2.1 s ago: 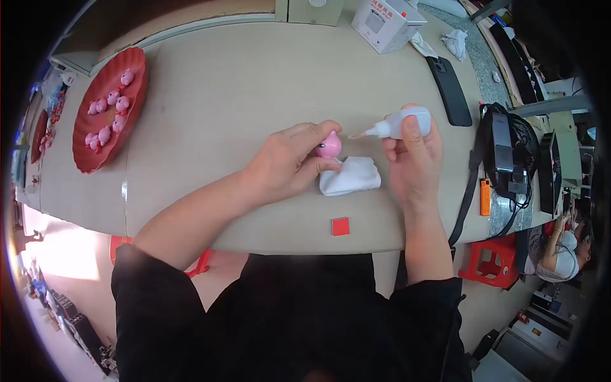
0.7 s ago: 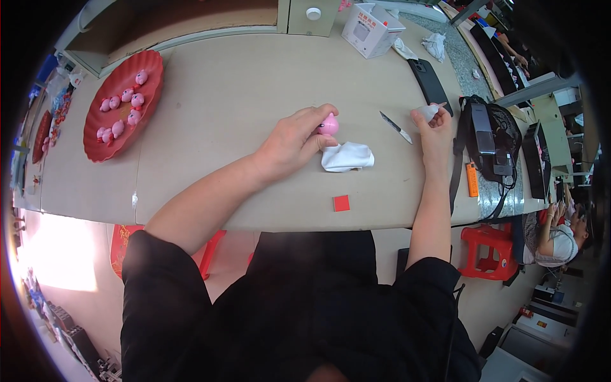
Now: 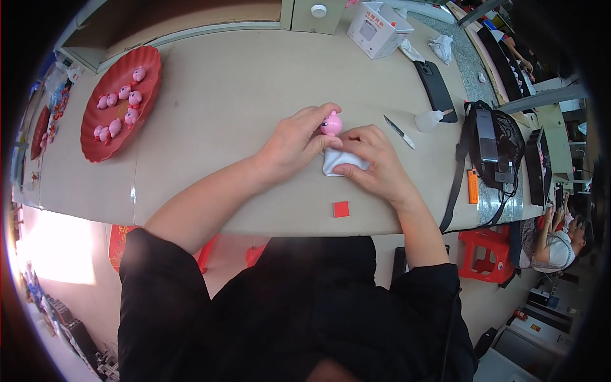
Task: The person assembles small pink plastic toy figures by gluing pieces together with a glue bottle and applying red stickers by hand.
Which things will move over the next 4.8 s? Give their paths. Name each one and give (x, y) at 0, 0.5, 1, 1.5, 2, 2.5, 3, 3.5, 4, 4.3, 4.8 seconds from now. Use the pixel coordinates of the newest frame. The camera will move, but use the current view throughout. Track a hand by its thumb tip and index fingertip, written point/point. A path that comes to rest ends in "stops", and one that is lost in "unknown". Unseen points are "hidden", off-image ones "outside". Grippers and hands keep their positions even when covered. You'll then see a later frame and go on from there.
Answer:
translucent glue bottle: (429, 120) (429, 120) (429, 120) (433, 121) (396, 116) (387, 127) stops
white wiping cloth: (342, 161) (358, 155) stops
left hand: (337, 141)/(340, 111) (332, 145)/(335, 115) stops
right hand: (339, 170)/(341, 144) (352, 173)/(356, 154) (415, 139)/(429, 131) (433, 120)/(441, 110) (406, 109)/(394, 106) (386, 125)/(388, 120) stops

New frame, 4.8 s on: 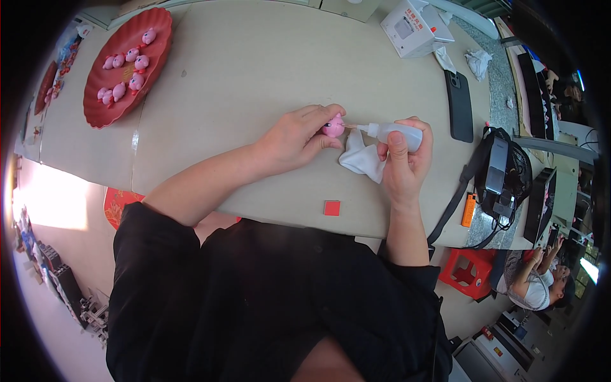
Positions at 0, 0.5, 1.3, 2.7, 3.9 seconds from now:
pink plastic toy figure: (333, 126) (332, 123) (338, 129) (328, 121) (320, 130)
translucent glue bottle: (397, 135) (437, 122) (447, 135) stops
white wiping cloth: (361, 158) (361, 158) (361, 158) (354, 132) (341, 131)
left hand: (335, 144)/(346, 111) (335, 143)/(345, 110) (340, 147)/(348, 120) (334, 140)/(341, 111) (321, 131)/(338, 117)
right hand: (395, 133)/(399, 129) (444, 125)/(441, 117) (452, 143)/(467, 142) (356, 119)/(353, 115) (333, 122)/(340, 127)

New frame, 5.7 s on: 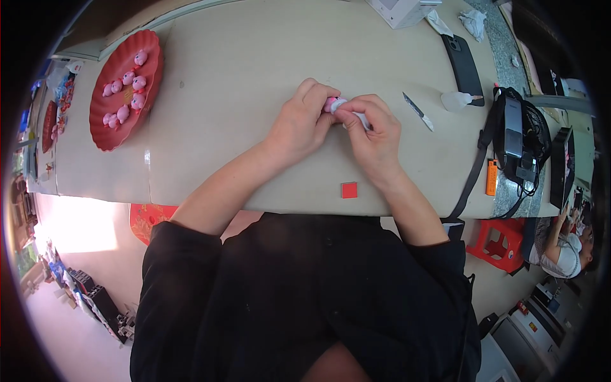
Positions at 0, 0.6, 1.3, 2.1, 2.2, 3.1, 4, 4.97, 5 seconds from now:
white wiping cloth: (349, 112) (336, 110) (371, 110) (354, 115) (356, 122) (345, 134) (348, 135) stops
left hand: (336, 113)/(336, 97) (336, 117)/(339, 101) (339, 114)/(332, 94) (337, 121)/(335, 101) (338, 121)/(336, 103) (324, 97)/(328, 91) (334, 106)/(347, 98) stops
right hand: (345, 112)/(344, 110) (343, 118)/(341, 115) (386, 89)/(377, 86) (345, 108)/(344, 104) (345, 114)/(345, 109) (351, 99)/(336, 95) (349, 106)/(341, 106) (349, 101)/(337, 100) (348, 101)/(337, 99)

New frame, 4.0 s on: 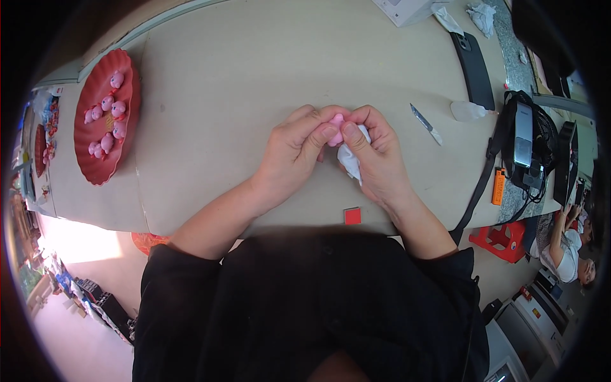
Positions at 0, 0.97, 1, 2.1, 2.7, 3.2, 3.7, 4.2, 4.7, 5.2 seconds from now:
pink plastic toy figure: (335, 130) (335, 130) (335, 130) (338, 118) (336, 126) (339, 119) (313, 107) (312, 109) (311, 112) (315, 115)
white wiping cloth: (351, 158) (352, 155) (352, 155) (357, 154) (354, 160) (358, 151) (356, 130) (324, 109) (324, 103) (349, 102)
left hand: (335, 126)/(349, 115) (333, 123)/(349, 117) (333, 123)/(349, 117) (331, 117)/(341, 99) (333, 125)/(343, 105) (333, 113)/(342, 104) (301, 83)/(329, 104) (300, 92)/(325, 110) (304, 86)/(325, 112) (300, 87)/(327, 118)
right hand: (351, 126)/(342, 124) (351, 121)/(338, 118) (351, 121)/(338, 118) (360, 108)/(344, 115) (351, 120)/(341, 121) (357, 114)/(344, 111) (355, 121)/(353, 104) (310, 94)/(317, 97) (311, 94)/(320, 94) (363, 61)/(348, 80)

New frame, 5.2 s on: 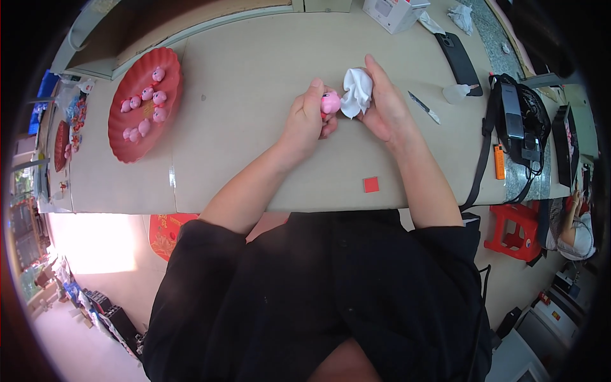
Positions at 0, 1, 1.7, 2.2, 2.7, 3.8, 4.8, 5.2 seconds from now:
white wiping cloth: (356, 93) hidden hidden (350, 130) (346, 130) (355, 125) stops
left hand: (317, 80)/(339, 106) (317, 80)/(335, 101) (322, 87)/(336, 110) (313, 80)/(332, 93) (309, 79)/(336, 95) (342, 114)/(342, 85) stops
right hand: (364, 60)/(354, 75) (324, 73)/(334, 88) (325, 71)/(341, 88) (341, 94)/(335, 102) (336, 97)/(331, 97) (339, 110)/(339, 92) (344, 105)/(342, 91) (344, 111)/(341, 105)

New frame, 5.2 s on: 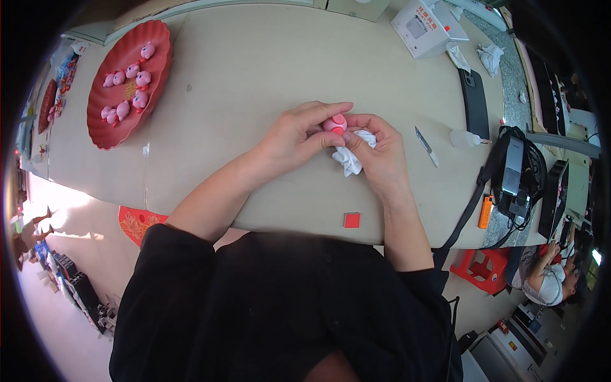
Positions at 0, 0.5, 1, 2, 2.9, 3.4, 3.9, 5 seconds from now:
pink plastic toy figure: (335, 124) (334, 126) (335, 119) (334, 121) (327, 112) (333, 115) (336, 113) (339, 118)
white wiping cloth: (352, 154) (353, 154) (356, 148) (356, 148) (369, 121) (352, 126) (357, 120) (353, 116)
left hand: (341, 140)/(352, 108) (339, 143)/(351, 111) (339, 139)/(339, 86) (342, 140)/(344, 110) (339, 132)/(339, 104) (340, 132)/(352, 100) (340, 126)/(345, 101) (340, 128)/(348, 111)
right hand: (344, 133)/(342, 124) (342, 136)/(341, 124) (349, 129)/(349, 115) (348, 128)/(344, 117) (379, 111)/(375, 103) (355, 105)/(350, 106) (356, 101)/(348, 105) (351, 104)/(350, 104)

